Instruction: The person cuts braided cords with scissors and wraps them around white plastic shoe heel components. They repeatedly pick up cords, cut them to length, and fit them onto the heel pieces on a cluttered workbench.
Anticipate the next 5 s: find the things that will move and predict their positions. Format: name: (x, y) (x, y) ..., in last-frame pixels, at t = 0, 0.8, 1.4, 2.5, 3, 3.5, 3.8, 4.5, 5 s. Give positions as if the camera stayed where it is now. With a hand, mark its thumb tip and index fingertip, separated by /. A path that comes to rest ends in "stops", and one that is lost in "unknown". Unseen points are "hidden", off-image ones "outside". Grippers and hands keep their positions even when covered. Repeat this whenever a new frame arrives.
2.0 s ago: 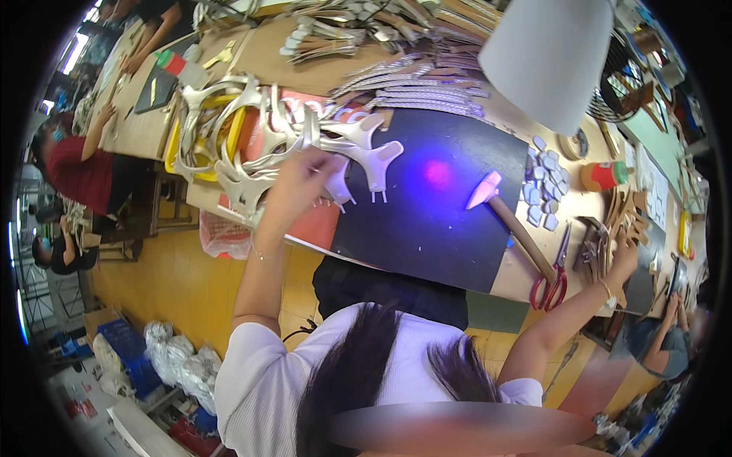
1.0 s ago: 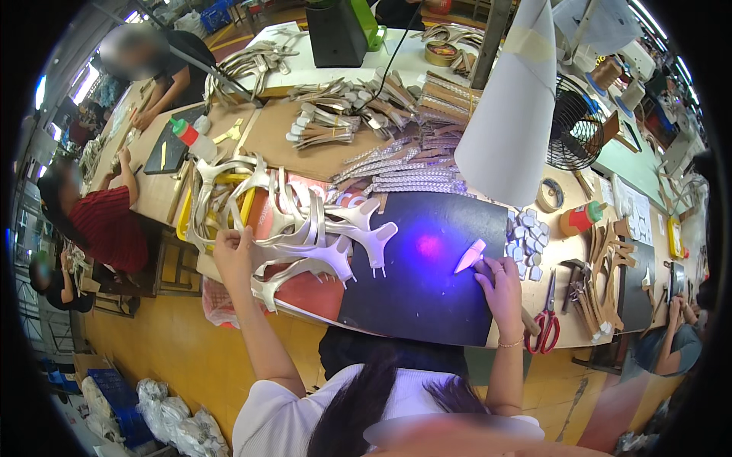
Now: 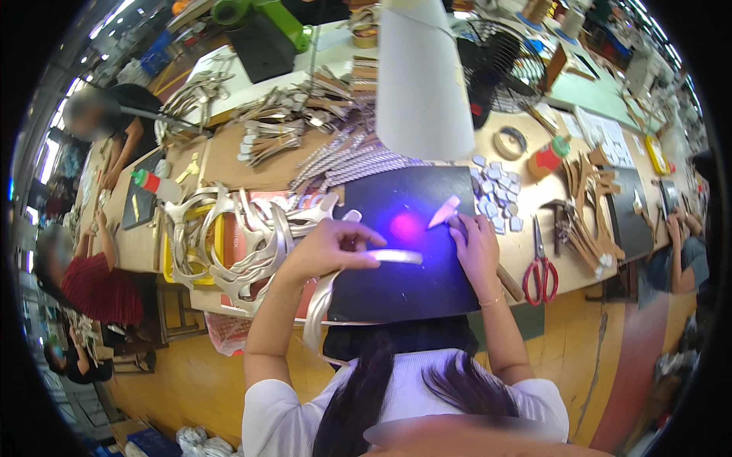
wooden-handled hammer: (474, 246) (469, 223) hidden (473, 230) stops
red-handled scissors: (540, 263) (540, 263) (540, 263) (540, 263) (537, 262) (518, 306) (467, 317) (470, 321) (473, 311)
white branched shoe piece: (334, 267) (371, 258) (377, 259) (383, 242) stops
silver braided cord: hidden hidden (361, 168) (411, 217) (408, 222) (398, 219) (384, 221) (387, 220) (384, 257)
left hand: (376, 265)/(379, 244) (407, 260)/(423, 243) (429, 271)/(427, 244) (441, 258)/(434, 223) (441, 261)/(427, 226) (438, 258)/(419, 216) (428, 256)/(411, 217) (434, 258)/(412, 218) (432, 266)/(402, 238)
right hand: (454, 230)/(460, 215) (443, 198)/(446, 184) (394, 167)/(392, 164) (476, 242)/(470, 230) (537, 280)/(549, 262) (507, 340)/(506, 295) (463, 355)/(454, 329) (451, 356)/(473, 338) (482, 346)/(460, 329)

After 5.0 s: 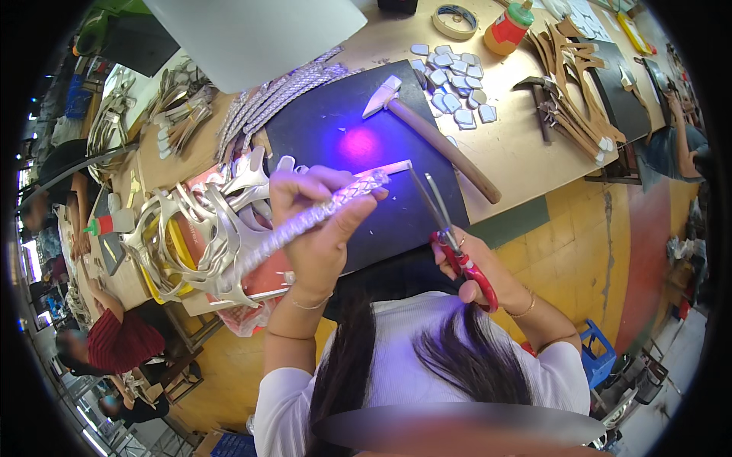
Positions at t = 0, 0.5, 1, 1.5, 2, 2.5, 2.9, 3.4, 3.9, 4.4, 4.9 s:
red-handled scissors: (453, 246) (423, 244) (425, 240) (430, 240) (469, 216) (529, 149) stops
silver braided cord: (305, 221) (360, 266) (382, 249) (391, 252) (362, 238) (306, 217) (344, 173) (353, 177) stops
left hand: (374, 210)/(323, 187) (402, 217)/(379, 209) (391, 215)/(384, 201) (391, 225)/(390, 202) (379, 211)/(366, 190) (312, 209)/(311, 186) (375, 175)/(377, 158) (389, 170)/(392, 150) (389, 172)/(397, 155) stops
right hand: (471, 297)/(447, 263) (439, 298)/(424, 274) (429, 290)/(433, 268) (411, 286)/(438, 261) (446, 263)/(452, 233) (527, 161)/(545, 159) (471, 162)/(476, 141) (452, 157)/(451, 139) (414, 201)/(409, 177) stops

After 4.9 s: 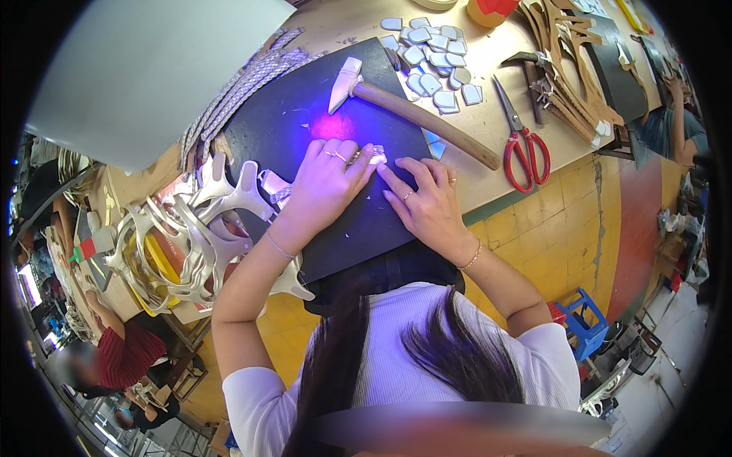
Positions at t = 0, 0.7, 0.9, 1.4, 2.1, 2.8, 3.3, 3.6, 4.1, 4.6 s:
wooden-handled hammer: (416, 114) (416, 114) (421, 106) (421, 98) stops
small silver patch: (431, 136) (431, 136) (431, 136) (436, 141) (387, 164) (383, 158) stops
right hand: (389, 194)/(382, 167) (446, 163)/(442, 147) (444, 153)/(441, 132) (442, 144)/(437, 129) (399, 169)/(400, 160) (396, 161)/(398, 150) (395, 160)/(398, 149) (395, 156)/(396, 147) stops

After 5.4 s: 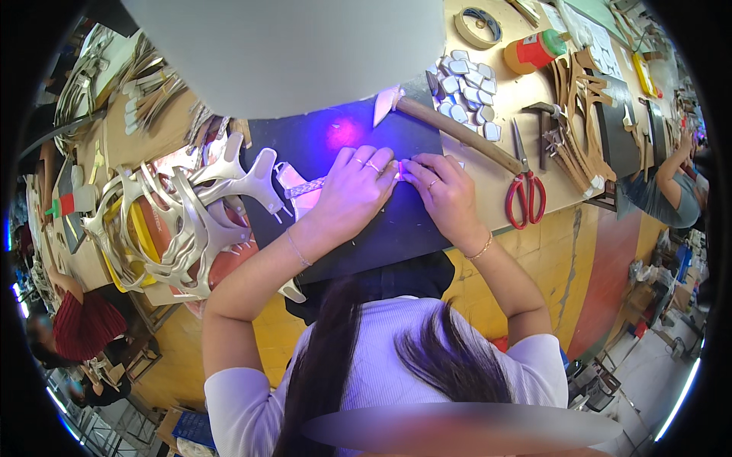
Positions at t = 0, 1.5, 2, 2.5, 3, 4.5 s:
wooden-handled hammer: (448, 127) (461, 218) (460, 217) (467, 205) (477, 185) (453, 210)
white branched shoe piece: (303, 195) (305, 195) (305, 195) (305, 195) (305, 196) (308, 212)
left hand: (390, 184)/(394, 166) (392, 179)/(394, 164) (391, 177)/(393, 162) (393, 178)/(394, 165) (393, 178)/(389, 168) (288, 201)/(320, 176)
right hand: (412, 179)/(408, 164) (435, 197)/(432, 168) (435, 192)/(432, 163) (435, 182)/(430, 158) (449, 168)/(448, 136) (431, 192)/(427, 165)

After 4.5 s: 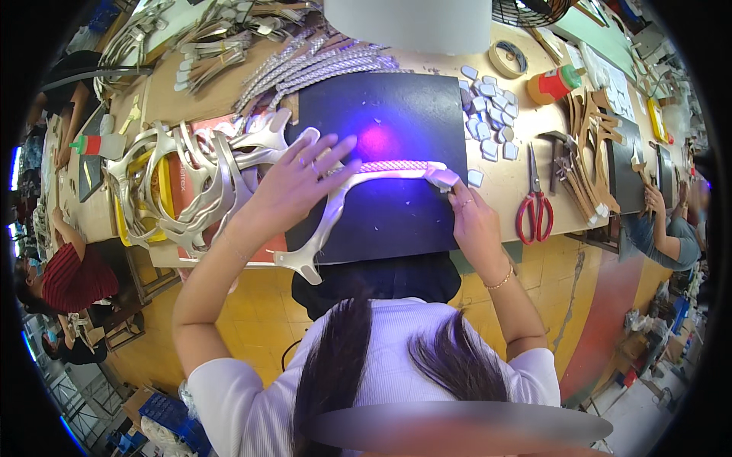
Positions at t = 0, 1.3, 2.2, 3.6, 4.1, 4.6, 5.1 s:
wooden-handled hammer: (469, 215) (476, 203) (470, 221) (464, 169) stops
white branched shoe piece: (337, 194) (345, 210) (346, 212) (626, 164) (592, 138) (591, 147) (591, 147)
white branched shoe piece: hidden hidden hidden hidden (234, 192) (237, 211) (236, 210)
silver braided cord: (380, 167) (389, 202) (391, 205) hidden hidden hidden hidden
left hand: (320, 182)/(355, 162) (347, 203)/(356, 199) (348, 208)/(358, 205) (436, 248)/(443, 189) (263, 206)/(240, 177) (225, 229)/(213, 223) (233, 229)/(225, 216)
right hand: (451, 196)/(450, 171) (455, 184)/(452, 157) (452, 201)/(450, 173) (613, 163)/(618, 154) (586, 131)/(587, 131) (601, 149)/(607, 140) (557, 144)/(559, 130)

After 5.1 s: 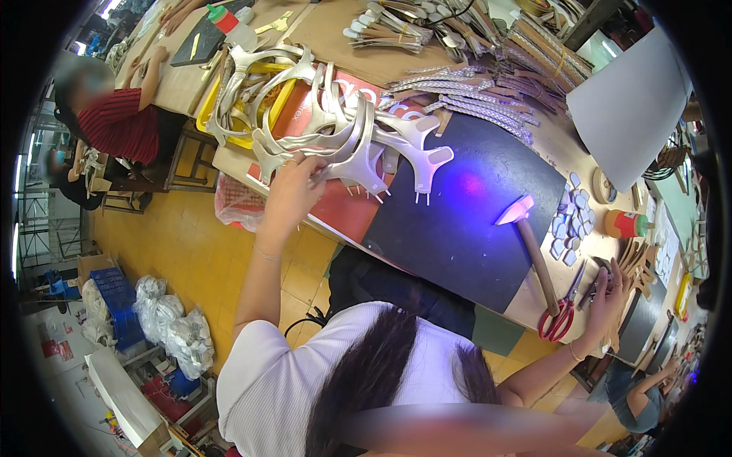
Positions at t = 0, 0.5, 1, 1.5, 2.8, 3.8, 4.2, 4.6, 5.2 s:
wooden-handled hammer: (534, 251) (534, 251) (534, 251) (530, 238) (522, 267) (521, 261) (521, 261) (521, 261) hidden
white branched shoe piece: (337, 169) (341, 174) (378, 207) (434, 233) (440, 185) (433, 185) (428, 183) (428, 179) (454, 171)
silver braided cord: hidden hidden hidden hidden hidden hidden (438, 81) (436, 83) (487, 243)
left hand: (323, 182)/(324, 167) (320, 186)/(328, 165) (350, 187)/(373, 179) (438, 224)/(468, 223) (478, 194)/(498, 187) (481, 208)/(497, 193) (484, 212)/(497, 193) (488, 210)/(498, 195) (491, 187)/(498, 219)
right hand: (604, 271)/(611, 261) (577, 262)/(583, 251) (555, 258)/(562, 244) (521, 226)/(535, 211) (508, 261)/(519, 240) (531, 182)/(534, 174) (469, 97)/(470, 89) (465, 103)/(468, 93) (518, 265)/(516, 253)

